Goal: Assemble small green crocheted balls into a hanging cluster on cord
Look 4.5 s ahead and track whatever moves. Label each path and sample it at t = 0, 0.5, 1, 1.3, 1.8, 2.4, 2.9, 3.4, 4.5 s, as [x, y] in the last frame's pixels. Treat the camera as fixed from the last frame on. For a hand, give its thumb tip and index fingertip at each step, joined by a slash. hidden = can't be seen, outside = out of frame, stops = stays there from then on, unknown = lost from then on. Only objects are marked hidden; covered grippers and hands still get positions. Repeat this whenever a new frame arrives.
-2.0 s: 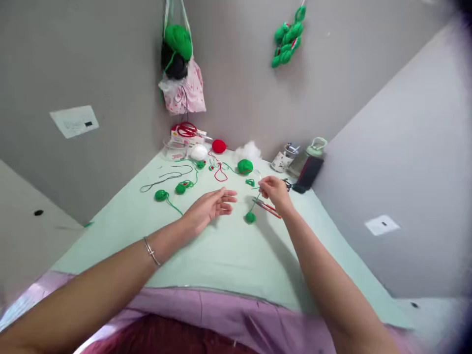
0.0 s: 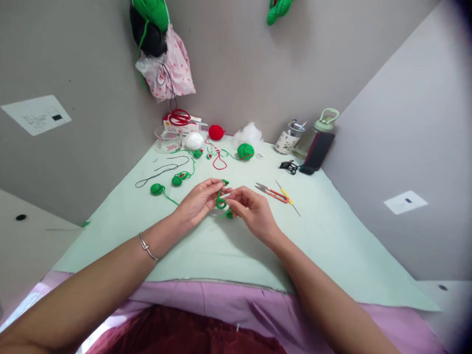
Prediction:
green crocheted cord with loop: [221, 202] [226, 206] [235, 208] [235, 206] [228, 202] [227, 204] [227, 204] [226, 202] [226, 197]
metal yarn needle: [226, 196] [224, 195] [234, 187] [240, 183] [242, 191] [237, 190] [238, 191] [238, 190] hidden
left hand: [226, 184]/[223, 185] [228, 187]/[223, 188] [238, 197]/[232, 193] [237, 198]/[234, 193] [236, 193]/[233, 196] [235, 194]/[230, 198] [236, 195]/[231, 198] [234, 192]/[230, 197] [230, 188]/[227, 189]
right hand: [226, 201]/[229, 202] [227, 196]/[226, 197] [234, 191]/[234, 193] [241, 187]/[241, 190] [245, 187]/[246, 188] [241, 189]/[244, 191] [241, 190]/[243, 192] [240, 190]/[243, 193] [254, 184]/[250, 196]

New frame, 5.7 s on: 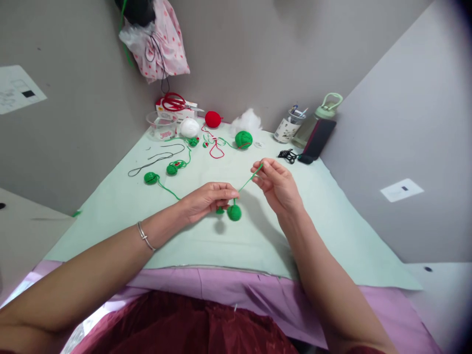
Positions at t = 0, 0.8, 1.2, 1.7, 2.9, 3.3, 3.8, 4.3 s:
small green crocheted ball: [234, 212] [235, 202] [227, 179] [219, 173] [218, 174] [218, 170] stops
green crocheted cord with loop: [220, 210] [223, 212] [218, 198] [220, 196] [221, 193] [222, 190] [225, 188] [219, 191]
metal yarn needle: [262, 164] [266, 162] [258, 157] [238, 176] [236, 171] [233, 178] stops
left hand: [240, 195]/[235, 200] [241, 192]/[241, 196] [229, 170]/[232, 180] [216, 160]/[225, 176] [216, 160]/[223, 176] [215, 161]/[227, 166] stops
right hand: [262, 162]/[261, 166] [265, 159]/[268, 164] [259, 165]/[260, 162] [241, 177]/[240, 177] [244, 177]/[240, 177] [241, 181]/[237, 183] stops

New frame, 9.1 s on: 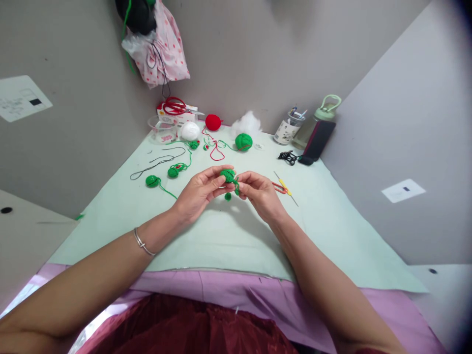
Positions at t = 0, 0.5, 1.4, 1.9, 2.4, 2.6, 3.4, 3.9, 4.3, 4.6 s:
small green crocheted ball: [228, 176] [230, 179] [232, 179] [229, 179] [236, 193] [238, 197] [238, 201] [237, 199] [237, 192] [236, 191]
green crocheted cord with loop: [228, 196] [229, 196] [226, 200] [226, 197] [226, 208] [227, 213] [230, 222] [227, 220] [221, 205] [219, 202]
metal yarn needle: [235, 178] [240, 182] [238, 182] [240, 186] [242, 190] [264, 168] [259, 171] [272, 163] [248, 168] hidden
left hand: [228, 177]/[233, 169] [231, 181]/[233, 172] [233, 180]/[236, 174] [227, 173]/[234, 180] [237, 186]/[243, 198] [240, 189]/[244, 201] [242, 194]/[243, 204] [240, 190]/[241, 204] [237, 185]/[239, 196] [236, 182]/[233, 194]
right hand: [237, 185]/[236, 183] [238, 184]/[237, 182] [239, 184]/[240, 181] [247, 171]/[240, 176] [241, 182]/[243, 184] [263, 167]/[262, 172] [259, 169]/[261, 174] [273, 163]/[275, 165] [251, 177]/[241, 174] [235, 199]/[229, 187]

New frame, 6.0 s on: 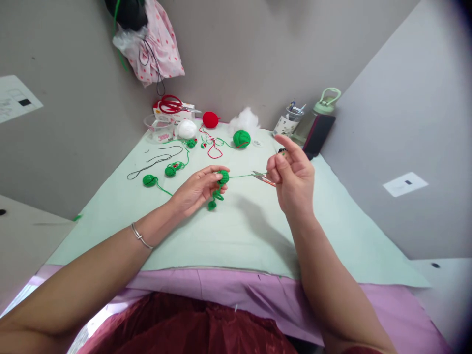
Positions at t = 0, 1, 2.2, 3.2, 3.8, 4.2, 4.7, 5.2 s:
small green crocheted ball: [223, 177] [222, 175] [228, 177] [234, 190] [237, 202] [231, 189] [230, 191] [226, 199]
green crocheted cord with loop: [215, 201] [217, 199] [226, 197] [224, 203] [225, 213] [221, 205] [220, 205] [215, 211]
metal yarn needle: hidden [232, 179] [237, 179] [239, 182] [253, 173] [252, 172] hidden hidden
left hand: [224, 177]/[228, 171] [220, 171]/[227, 168] [230, 182]/[229, 174] [236, 185]/[235, 189] [241, 195]/[241, 201] [231, 183]/[237, 189] [230, 183]/[236, 190] [232, 193]/[234, 195]
right hand: [274, 156]/[273, 140] [239, 185]/[236, 188] [235, 180]/[236, 183] [239, 178]/[239, 181] [257, 162]/[259, 169] [250, 171]/[253, 173] [235, 179]/[236, 184] [253, 164]/[258, 178]

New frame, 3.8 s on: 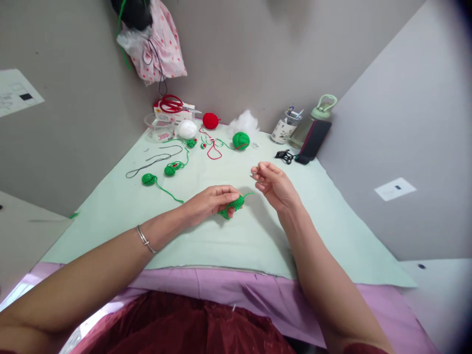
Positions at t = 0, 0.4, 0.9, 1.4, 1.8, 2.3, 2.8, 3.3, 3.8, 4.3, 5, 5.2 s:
small green crocheted ball: [237, 202] [231, 189] [230, 191] [226, 198] [229, 200] [226, 191] [219, 185] [223, 186] [224, 186] [222, 183] [223, 184] [221, 179]
green crocheted cord with loop: [225, 212] [221, 204] [220, 204] [215, 210] [214, 211] [214, 205] [210, 201] [211, 202] [213, 203] [212, 202] [212, 203] [209, 198]
metal yarn needle: [253, 174] [252, 173] hidden hidden hidden [235, 187] [222, 189] [229, 188] [241, 190] stops
left hand: [241, 195]/[241, 201] [232, 183]/[237, 189] [230, 183]/[236, 190] [232, 193]/[234, 195] [233, 193]/[233, 194] [231, 181]/[234, 187] [226, 178]/[229, 180] [224, 185]/[220, 184] [226, 182]/[226, 183] [226, 189]/[225, 177] [226, 178]/[224, 178] [222, 173]/[220, 175]
right hand: [257, 164]/[259, 170] [250, 172]/[253, 174] [236, 179]/[237, 184] [254, 165]/[258, 179] [251, 166]/[251, 176] [244, 189]/[242, 193] [225, 192]/[218, 192] [232, 189]/[224, 189] [240, 177]/[241, 181] [244, 173]/[245, 177] [279, 160]/[279, 165] [275, 175]/[274, 173]

